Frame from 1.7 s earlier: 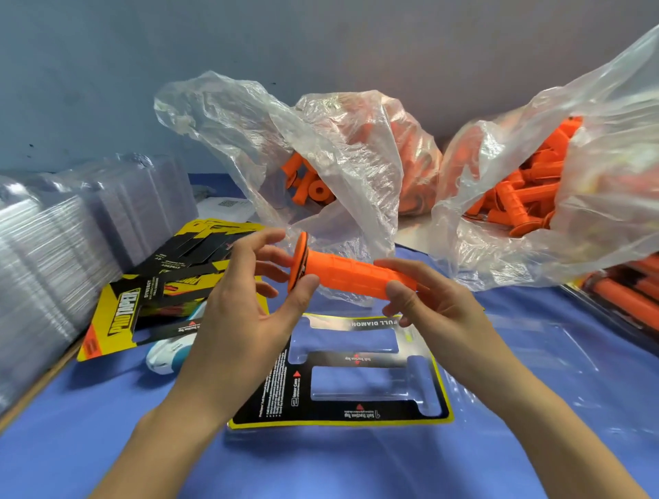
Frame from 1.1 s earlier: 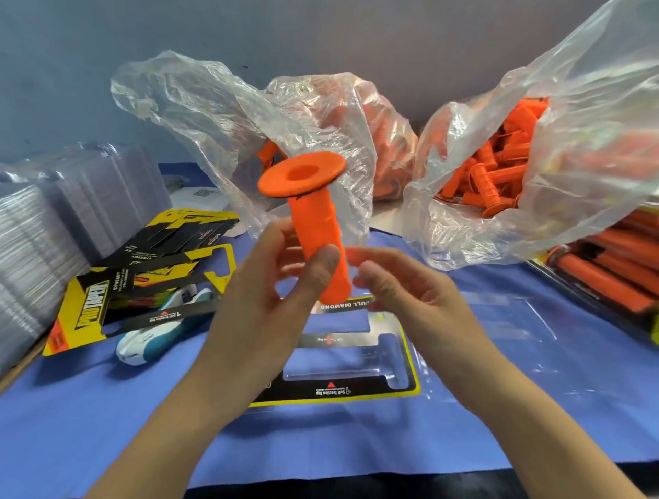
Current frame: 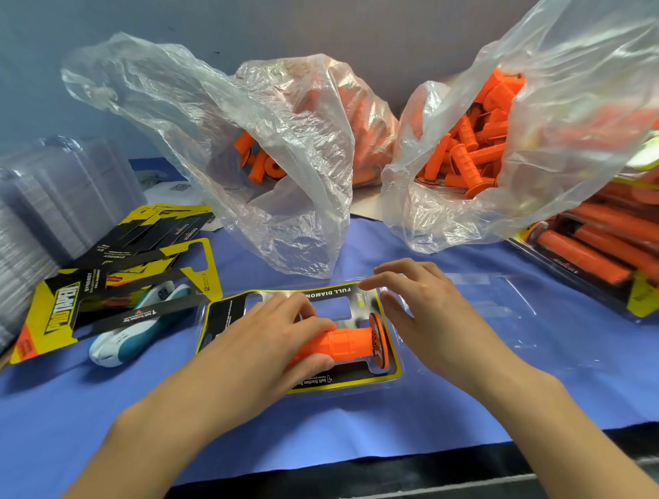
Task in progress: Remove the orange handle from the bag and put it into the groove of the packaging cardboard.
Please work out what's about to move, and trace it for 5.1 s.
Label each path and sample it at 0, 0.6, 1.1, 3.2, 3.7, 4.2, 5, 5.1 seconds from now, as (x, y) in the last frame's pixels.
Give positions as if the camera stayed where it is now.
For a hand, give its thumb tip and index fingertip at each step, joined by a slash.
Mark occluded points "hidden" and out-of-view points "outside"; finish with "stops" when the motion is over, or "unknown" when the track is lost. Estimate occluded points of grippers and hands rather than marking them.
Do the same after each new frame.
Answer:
orange handle grip: hidden hidden hidden hidden hidden (226, 104) (346, 194) (342, 201)
right hand: (385, 295)/(365, 288) (378, 309)/(365, 319) (378, 314)/(366, 325) (377, 195)/(365, 191) (397, 193)/(383, 192) (383, 186)/(369, 175) (353, 180)/(348, 178) (352, 188)/(346, 185)

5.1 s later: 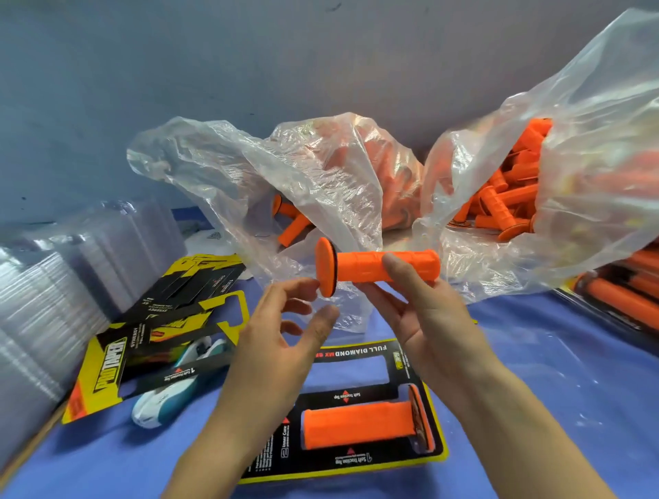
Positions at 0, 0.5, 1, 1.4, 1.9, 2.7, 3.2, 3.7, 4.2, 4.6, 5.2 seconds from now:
orange handle grip: (376, 266) (365, 278) (341, 290) (354, 301) (351, 318) (327, 314) (331, 342) (332, 364) (333, 368) (333, 375) (334, 375)
left hand: (335, 307)/(325, 286) (350, 296)/(341, 267) (293, 283)/(285, 288) (320, 322)/(309, 266) (318, 370)/(306, 306) (289, 333)/(286, 285) (292, 367)/(296, 318) (291, 393)/(292, 342) (295, 391)/(294, 346) (296, 398)/(297, 350) (297, 393)/(296, 352)
right hand: (387, 256)/(380, 249) (374, 277)/(353, 271) (362, 286)/(362, 279) (375, 279)/(368, 284) (371, 279)/(365, 296) (367, 283)/(357, 306) (361, 360)/(361, 329) (371, 373)/(360, 345) (369, 372)/(358, 348) (373, 373)/(360, 354) (371, 369)/(360, 354)

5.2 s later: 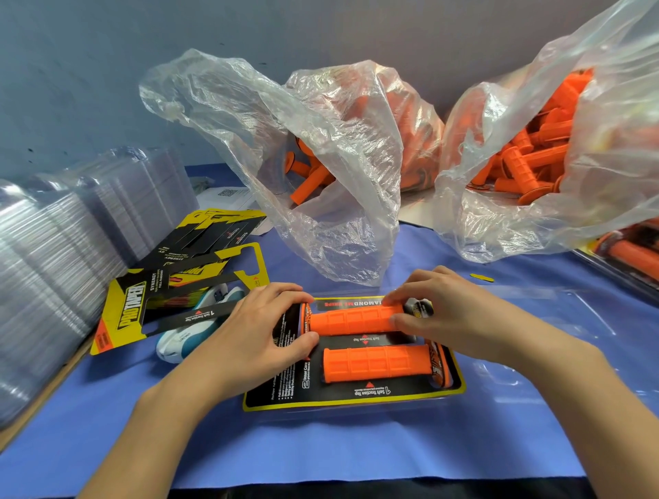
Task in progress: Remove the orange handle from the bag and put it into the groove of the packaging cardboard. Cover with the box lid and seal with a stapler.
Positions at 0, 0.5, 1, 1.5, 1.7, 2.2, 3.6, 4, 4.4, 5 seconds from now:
orange handle grip: (353, 320) (355, 320) (346, 320) (336, 320) (335, 321) (335, 322) (363, 317) stops
clear plastic clamshell box: (383, 341) (383, 341) (383, 341) (383, 341) (383, 341) (383, 341) (383, 341) (383, 341) (383, 341) (444, 338)
left hand: (316, 335)/(315, 298) (309, 310)/(312, 286) (323, 329)/(319, 282) (311, 323)/(317, 288) (303, 331)/(306, 298) (282, 346)/(291, 315) (302, 367)/(305, 313) (286, 343)/(294, 298) (241, 279)/(252, 280) (251, 329)/(262, 344)
right hand: (390, 315)/(379, 302) (392, 302)/(378, 294) (334, 316)/(331, 290) (337, 328)/(334, 305) (339, 331)/(345, 317) (341, 331)/(346, 319) (427, 290)/(409, 267) (442, 281)/(414, 257) (439, 251)/(418, 224) (566, 381)/(595, 391)

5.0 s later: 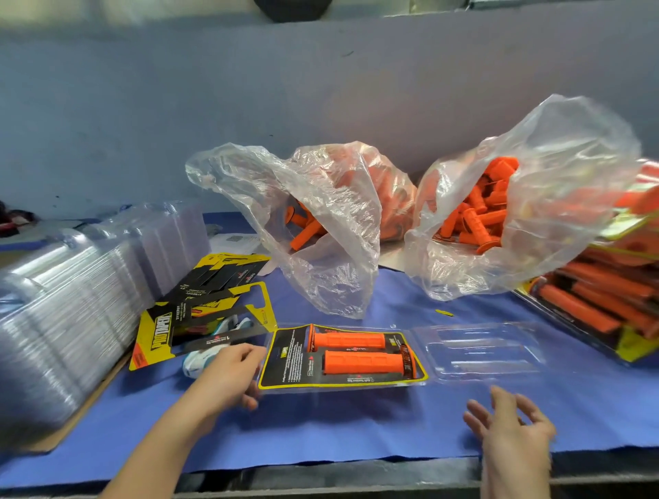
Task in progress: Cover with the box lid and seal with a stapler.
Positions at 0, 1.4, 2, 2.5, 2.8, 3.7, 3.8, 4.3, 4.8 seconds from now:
clear plastic clamshell box: (407, 353) (366, 352) (426, 353) (427, 352) (423, 352) (424, 349) (424, 348) (365, 345) (353, 351)
left hand: (260, 350)/(268, 363) (280, 353)/(285, 354) (294, 374)/(293, 349) (291, 376)/(290, 351) (290, 375)/(292, 352) (290, 368)/(289, 352) (289, 369)/(289, 352) (282, 361)/(289, 352) (278, 332)/(292, 356)
right hand: (494, 385)/(514, 392) (426, 373)/(413, 362) (436, 371)/(470, 363) (429, 381)/(470, 359) (428, 371)/(453, 360) (444, 377)/(482, 354) (444, 379)/(483, 344) (427, 393)/(412, 353) (430, 421)/(409, 384)

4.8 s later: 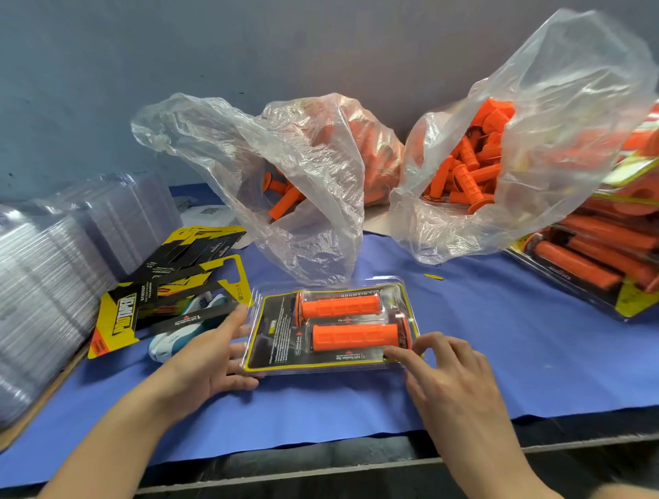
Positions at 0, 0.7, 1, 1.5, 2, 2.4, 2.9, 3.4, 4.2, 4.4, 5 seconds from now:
orange handle grip: (358, 336) (370, 334) (371, 333) (369, 327) (383, 319) (380, 318) (384, 314) stops
orange handle grip: (339, 307) (348, 305) (348, 305) (351, 300) (377, 293) (371, 294) stops
black and yellow packaging card: (333, 325) (342, 323) (342, 322) (348, 316) (372, 309) (366, 308) stops
clear plastic clamshell box: (335, 323) (343, 321) (343, 321) (348, 315) (373, 308) (368, 308) stops
black and yellow ProTaper card: (168, 303) (168, 303) (168, 303) (168, 303) (168, 303) (168, 303) (168, 303) (168, 303) (162, 288) (149, 289) (157, 272)
left hand: (251, 308)/(270, 333) (267, 324)/(256, 309) (362, 368)/(357, 358) (358, 345)/(348, 357) (278, 344)/(289, 348) (317, 345)/(320, 339) (346, 336)/(347, 342) (228, 321)/(211, 317) (171, 307)/(179, 275) (200, 296)/(203, 298) (192, 269)/(193, 261)
right hand: (418, 391)/(395, 355) (400, 372)/(372, 352) (399, 375)/(369, 351) (393, 358)/(394, 360) (411, 342)/(415, 347) (410, 345)/(413, 350) (388, 352)/(376, 341) (367, 348)/(360, 342) (364, 349)/(359, 344) stops

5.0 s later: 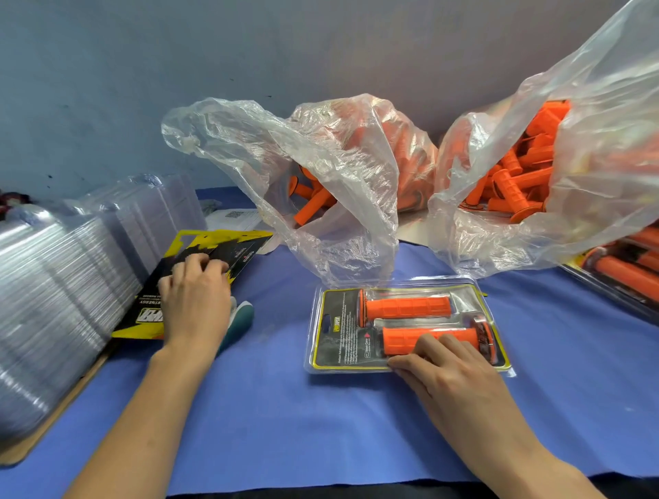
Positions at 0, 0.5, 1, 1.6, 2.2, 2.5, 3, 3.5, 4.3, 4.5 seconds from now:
orange handle grip: (430, 339) (430, 339) (430, 339) (430, 339) (430, 339) (430, 339) (430, 339) (430, 339) (452, 348) (451, 347)
black and yellow packaging card: (403, 324) (403, 324) (403, 324) (403, 324) (403, 324) (403, 324) (403, 324) (403, 324) (402, 340) (403, 340)
clear plastic clamshell box: (403, 324) (403, 324) (404, 322) (405, 321) (405, 322) (404, 322) (410, 326) (410, 324) (404, 340) (404, 340)
teal and white stapler: (237, 321) (239, 322) (324, 440) (338, 399) (347, 398) (342, 398) (344, 411) (345, 403) (207, 366) (207, 366)
black and yellow ProTaper card: (180, 280) (182, 300) stops
left hand: (216, 275)/(217, 267) (252, 325)/(228, 311) (332, 374)/(341, 418) (350, 335)/(366, 367) (357, 337)/(376, 366) (357, 341)/(371, 373) (360, 345)/(378, 383) (363, 338)/(381, 378) (285, 313)/(265, 299) (334, 348)/(333, 346)
right hand: (400, 377)/(396, 372) (402, 376)/(398, 372) (423, 370)/(380, 347) (416, 370)/(381, 350) (414, 371)/(379, 353) (409, 368)/(374, 350) (369, 365)/(349, 337) (372, 367)/(352, 329) (375, 384)/(371, 385) (387, 388)/(377, 390)

